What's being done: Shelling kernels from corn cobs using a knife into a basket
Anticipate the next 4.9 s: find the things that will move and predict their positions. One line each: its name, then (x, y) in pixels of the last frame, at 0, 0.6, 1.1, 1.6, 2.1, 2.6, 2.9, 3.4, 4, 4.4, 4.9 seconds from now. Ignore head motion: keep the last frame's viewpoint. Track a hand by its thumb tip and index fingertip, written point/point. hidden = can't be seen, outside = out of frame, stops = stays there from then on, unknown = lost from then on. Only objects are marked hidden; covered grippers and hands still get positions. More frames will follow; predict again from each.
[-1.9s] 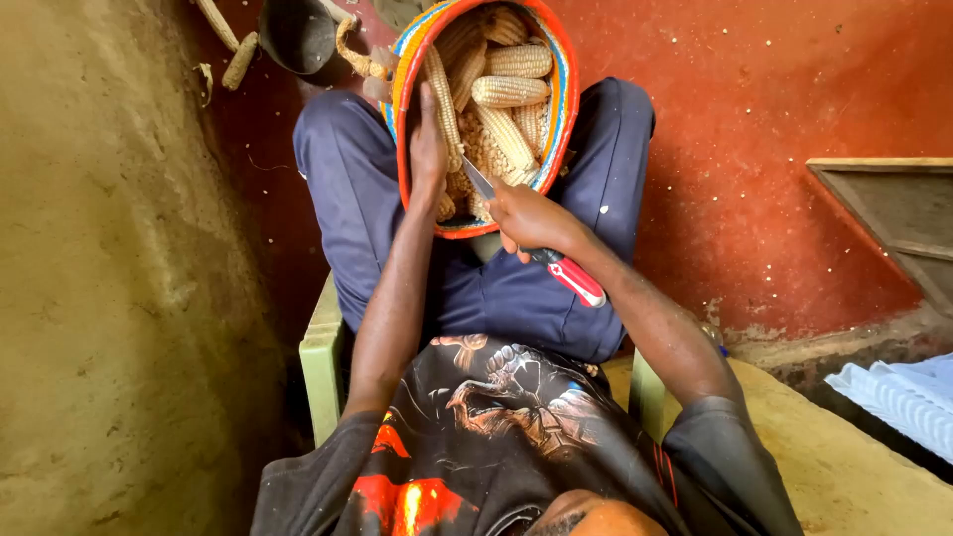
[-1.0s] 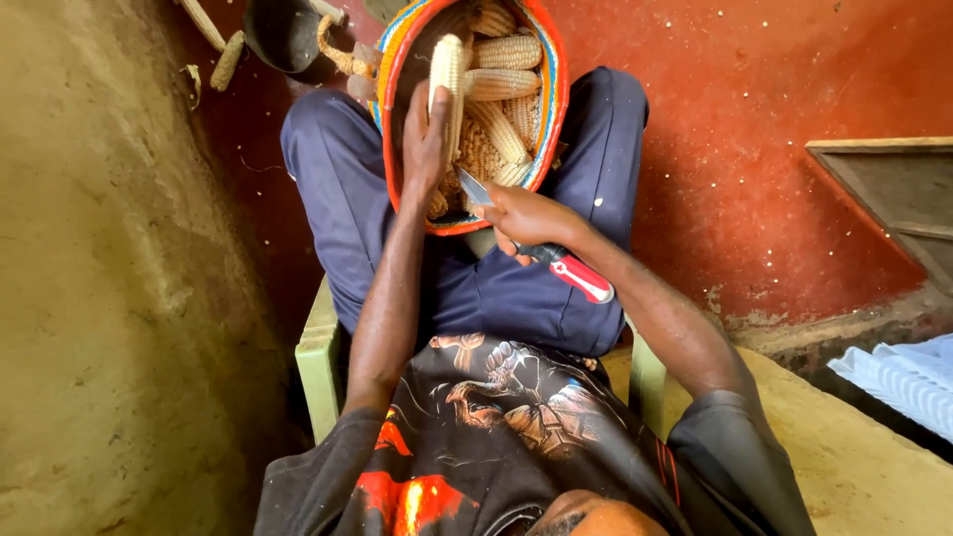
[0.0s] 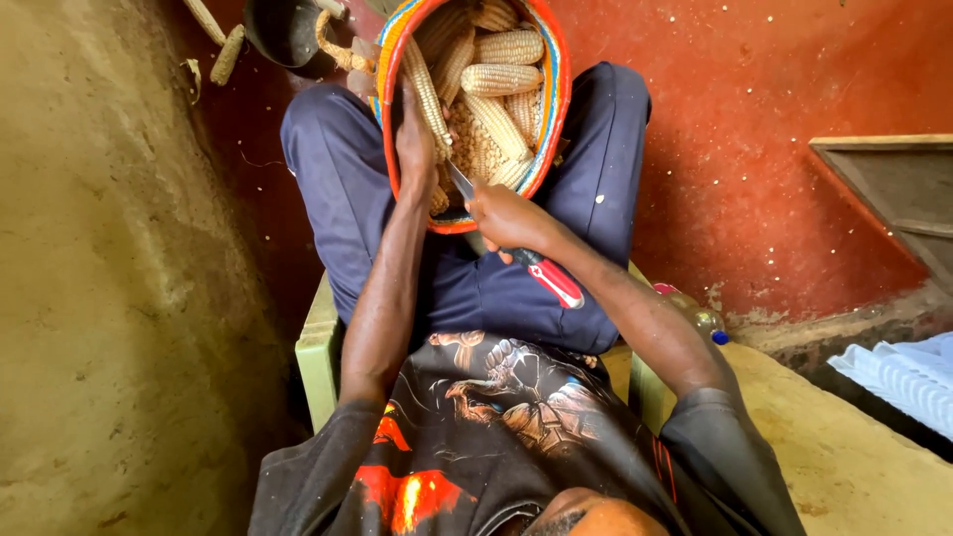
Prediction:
left hand: (405, 81)/(444, 110) (407, 80)/(448, 111) (405, 81)/(445, 112) (402, 81)/(443, 112) (404, 85)/(439, 110) (417, 80)/(421, 61) (407, 82)/(438, 100) (413, 77)/(454, 107) stops
right hand: (467, 204)/(475, 210) (485, 209)/(488, 212) (471, 208)/(484, 216) (468, 211)/(477, 214) (465, 209)/(472, 216) (487, 224)/(478, 217) (481, 213)/(469, 184) (509, 210)/(498, 195) (487, 208)/(489, 191) (459, 203)/(468, 207) (466, 206)/(464, 193)

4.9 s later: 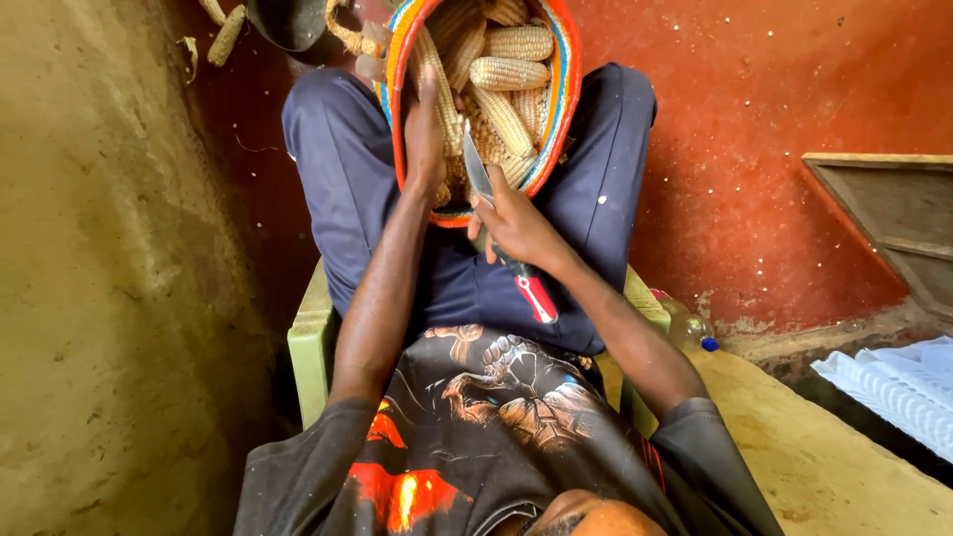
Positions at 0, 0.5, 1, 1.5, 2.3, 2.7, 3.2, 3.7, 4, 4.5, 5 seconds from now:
knife with red and black handle: (505, 228) (497, 234) (498, 228) (518, 224) (509, 232) (501, 231) (529, 227) (553, 194) stops
long pale corn cob: (439, 89) (441, 93) (440, 94) (442, 84) (445, 79) (440, 85) (457, 86) (456, 67) (454, 64) (462, 59) (473, 66)
left hand: (428, 69)/(462, 106) (429, 73)/(459, 109) (422, 73)/(459, 104) (431, 72)/(462, 105) (431, 71)/(419, 54) (420, 73)/(454, 105) (459, 76)/(466, 81) (483, 127)/(448, 55) (484, 123)/(441, 55) (482, 103)/(451, 51) (473, 97)/(480, 78)
right hand: (472, 200)/(470, 187) (474, 199)/(476, 197) (486, 204)/(476, 176) (487, 198)/(481, 188) (476, 200)/(486, 203) (479, 204)/(475, 193) (520, 208)/(494, 178) (522, 158)/(516, 154) stops

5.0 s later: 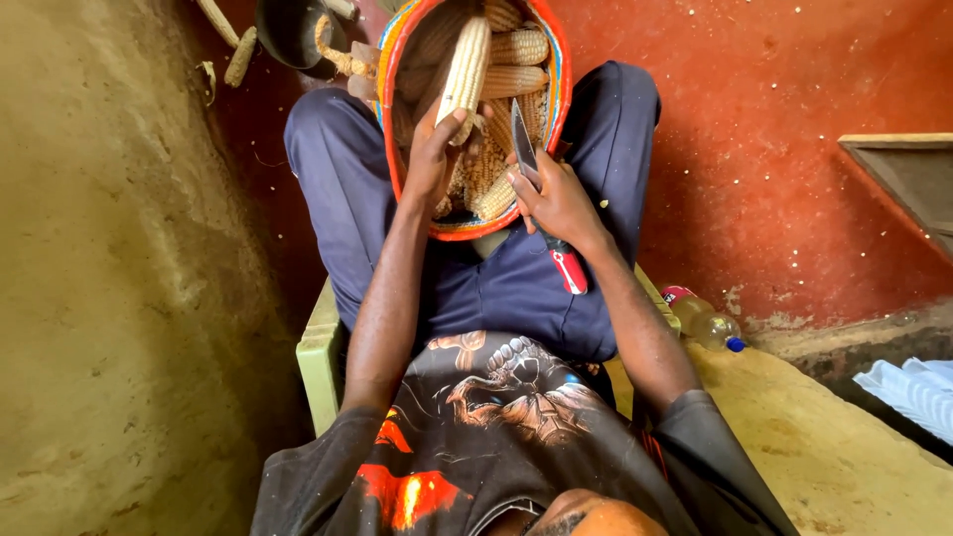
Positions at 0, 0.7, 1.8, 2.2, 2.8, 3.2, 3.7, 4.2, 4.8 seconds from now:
knife with red and black handle: (543, 199) (550, 206) (551, 207) (551, 207) (553, 207) (557, 209) (559, 210) (511, 161) (510, 144)
left hand: (465, 111)/(473, 90) (482, 123)/(465, 88) (480, 113)/(468, 100) (479, 132)/(465, 93) (472, 128)/(462, 95) (474, 109)/(460, 102) (471, 127)/(457, 93) (474, 134)/(461, 79) (481, 117)/(480, 102)
right hand: (510, 171)/(508, 169) (513, 179)/(509, 170) (515, 178)/(510, 170) (515, 179)/(510, 172) (521, 179)/(528, 185) (524, 181)/(533, 185) (526, 180)/(534, 185) (483, 116)/(496, 107) (470, 101)/(481, 89)

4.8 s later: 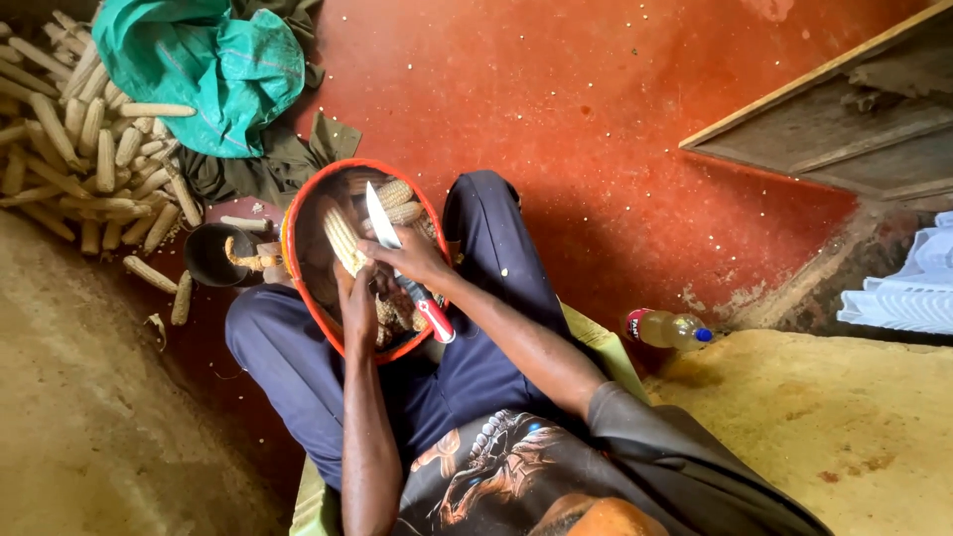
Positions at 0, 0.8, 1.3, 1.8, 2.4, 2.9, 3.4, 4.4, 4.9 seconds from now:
left hand: (371, 256)/(368, 247) (383, 278)/(370, 243) (384, 267)/(365, 247) (385, 261)/(362, 243) (387, 262)/(356, 234) (377, 262)/(355, 234) (375, 261)/(361, 239) (357, 259)/(352, 244) (366, 258)/(352, 256)
right hand: (356, 249)/(366, 237) (367, 239)/(360, 214) (360, 253)/(355, 229) (363, 253)/(358, 229) (365, 253)/(365, 231) (365, 253)/(362, 226) (366, 253)/(364, 227) (376, 253)/(375, 241) (377, 253)/(376, 241)

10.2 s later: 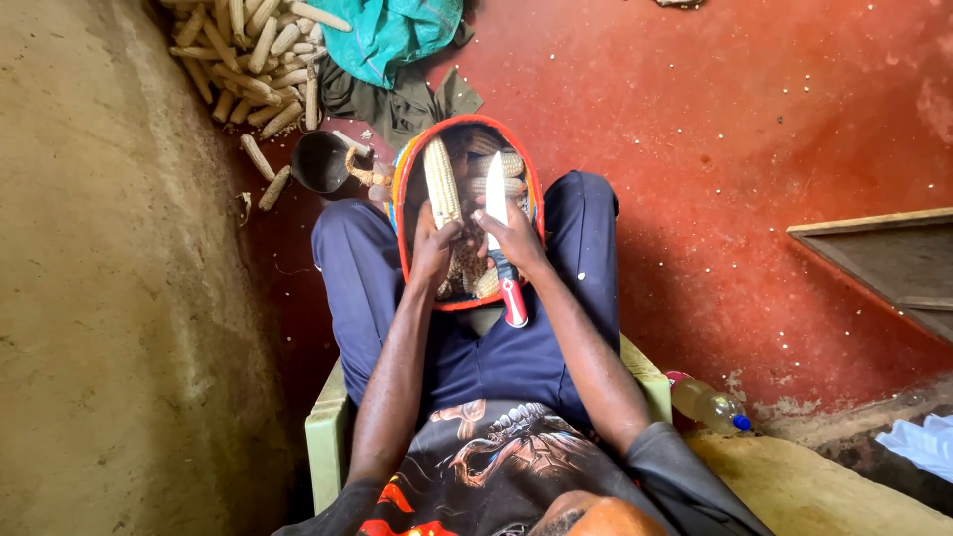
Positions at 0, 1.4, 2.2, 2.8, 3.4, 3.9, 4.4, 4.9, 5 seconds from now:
knife with red and black handle: (502, 240) (501, 240) (499, 264) (501, 298) (502, 310) (497, 308) (514, 294) (515, 299) (513, 302)
long pale corn cob: (442, 186) (442, 184) (437, 193) (436, 199) stops
left hand: (465, 221)/(450, 202) (464, 205)/(453, 206) (460, 209)/(447, 199) (443, 197)/(446, 196) (443, 195)/(455, 212) (441, 193)/(449, 204) (453, 191)/(448, 199) (437, 188)/(449, 200) (427, 193)/(446, 213)
right hand: (474, 214)/(478, 201) (474, 213)/(482, 196) (479, 241)/(476, 218) (475, 281)/(472, 277) (469, 291)/(465, 280) (464, 286)/(461, 276) (486, 281)/(480, 256) (482, 284)/(478, 276) (482, 284)/(477, 278)

